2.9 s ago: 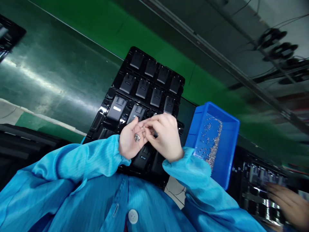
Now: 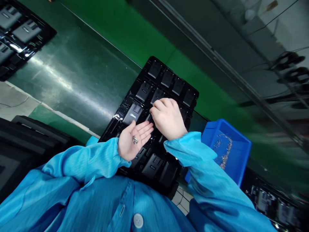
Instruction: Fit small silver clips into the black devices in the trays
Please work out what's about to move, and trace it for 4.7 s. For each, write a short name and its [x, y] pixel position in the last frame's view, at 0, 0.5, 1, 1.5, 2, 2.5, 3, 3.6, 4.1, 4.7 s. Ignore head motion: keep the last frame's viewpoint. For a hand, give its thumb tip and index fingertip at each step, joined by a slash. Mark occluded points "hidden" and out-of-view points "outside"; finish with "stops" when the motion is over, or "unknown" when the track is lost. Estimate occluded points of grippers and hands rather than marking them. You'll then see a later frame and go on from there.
handful of small silver clips: [135, 140] [135, 139] [133, 139] [133, 138] [132, 139] [123, 136] [119, 135] [119, 133] [119, 133] [122, 135]
left hand: [135, 121]/[149, 121] [135, 120]/[149, 120] [132, 117]/[151, 116] [132, 116]/[151, 114] [130, 118]/[149, 116] [123, 115]/[138, 114] [118, 115]/[133, 114] [118, 115]/[133, 114] [119, 114]/[133, 113] [119, 112]/[140, 112]
right hand: [152, 111]/[152, 114] [155, 122]/[148, 114] [141, 141]/[139, 142] [139, 143]/[138, 143] [137, 140]/[136, 139] [150, 113]/[149, 116] [144, 109]/[143, 111] [147, 118]/[140, 110] [149, 118]/[141, 108] [128, 135]/[125, 134]

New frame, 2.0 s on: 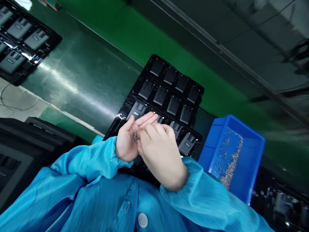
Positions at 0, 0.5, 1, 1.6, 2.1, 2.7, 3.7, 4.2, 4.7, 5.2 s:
handful of small silver clips: [135, 137] [127, 133] [123, 133] [123, 131] [123, 131] [125, 132] [126, 135] [125, 136] stops
left hand: [133, 116]/[151, 113] [126, 114]/[141, 112] [122, 113]/[136, 112] [121, 113]/[136, 112] [122, 112]/[136, 112] [122, 110]/[142, 110] [129, 115]/[145, 112] [140, 126]/[142, 127] [134, 122]/[140, 117] [130, 121]/[137, 116]
right hand: [140, 137]/[140, 136] [152, 110]/[152, 113] [146, 107]/[145, 109] [150, 116]/[143, 108] [152, 116]/[144, 106] [132, 132]/[129, 131] [135, 127]/[136, 129] [142, 124]/[141, 125] [144, 109]/[143, 112] [135, 99]/[136, 103]

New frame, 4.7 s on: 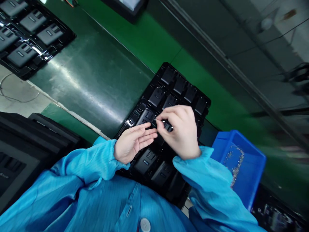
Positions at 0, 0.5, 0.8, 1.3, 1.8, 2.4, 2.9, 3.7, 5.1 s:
handful of small silver clips: [134, 143] [133, 144] [134, 143] [131, 139] [171, 176] [186, 192] [185, 189] hidden [168, 184]
left hand: [144, 129]/[151, 124] [141, 127]/[147, 122] [140, 126]/[147, 122] [134, 119]/[150, 121] [170, 145]/[196, 166] [182, 159]/[212, 191] [182, 158]/[205, 185] unknown
right hand: [159, 118]/[157, 120] [147, 105]/[147, 109] [148, 109]/[146, 110] [165, 122]/[156, 116] [182, 174]/[172, 171] [191, 187]/[188, 188] [192, 187]/[188, 187] [189, 182]/[181, 181] [197, 176]/[192, 174]

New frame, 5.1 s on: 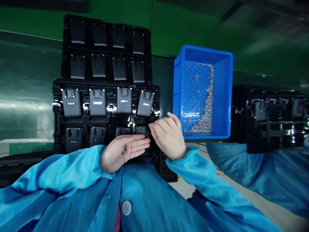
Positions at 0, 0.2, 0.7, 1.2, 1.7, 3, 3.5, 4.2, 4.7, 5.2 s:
handful of small silver clips: [125, 150] [124, 151] [122, 149] [113, 143] [115, 142] [117, 146] hidden hidden hidden hidden
black plastic tray of black devices: [108, 53] [108, 53] [108, 53] [108, 53] [108, 53] [108, 53] [117, 58] [125, 63] [125, 59] [120, 58]
left hand: [136, 137]/[146, 136] [135, 137]/[146, 137] [131, 131]/[145, 136] [114, 117]/[137, 122] [105, 112]/[137, 116] [113, 118]/[128, 134] unknown
right hand: [151, 126]/[149, 126] [151, 128]/[146, 126] [157, 133]/[149, 125] [149, 134]/[140, 130] [131, 137]/[128, 138] [125, 139]/[125, 144] [166, 87]/[166, 87] [166, 86]/[166, 86] [163, 105]/[161, 104] [141, 126]/[139, 128]

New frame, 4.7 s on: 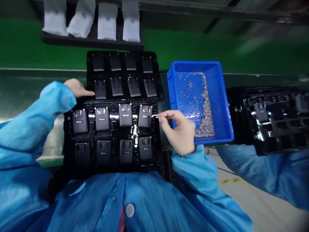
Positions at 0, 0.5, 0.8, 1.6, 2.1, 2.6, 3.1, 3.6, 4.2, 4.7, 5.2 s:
handful of small silver clips: hidden hidden hidden hidden [105, 160] [108, 160] [108, 162] [106, 169] [109, 168] [110, 167] [110, 166]
black plastic tray of black devices: [124, 77] [120, 77] [117, 78] stops
right hand: [161, 117]/[159, 116] [144, 138]/[142, 139] [143, 137]/[144, 141] [149, 146]/[138, 139] [115, 159]/[113, 161] [111, 156]/[113, 157] [115, 155]/[116, 156] [136, 142]/[134, 143] [134, 144]/[131, 143] [133, 144]/[129, 143] [142, 151]/[131, 141]

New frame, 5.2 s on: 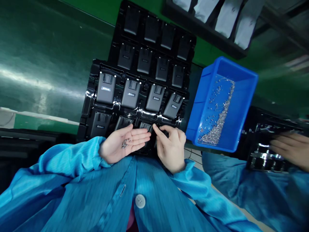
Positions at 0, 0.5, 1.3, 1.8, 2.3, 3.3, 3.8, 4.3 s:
handful of small silver clips: [126, 143] [125, 144] [125, 144] [124, 145] [123, 147] [125, 147] [119, 143] [118, 145]
left hand: [133, 125]/[147, 131] [129, 121]/[152, 124] [129, 123]/[144, 131] [129, 123]/[145, 131] [132, 126]/[146, 132] [132, 127]/[147, 131] [119, 118]/[143, 123] [118, 119]/[135, 124]
right hand: [160, 137]/[154, 124] [136, 140]/[134, 140] [133, 141]/[131, 143] [135, 143]/[133, 146] [148, 119]/[146, 122] [149, 131]/[142, 125] [125, 139]/[127, 141] [125, 136]/[125, 139]

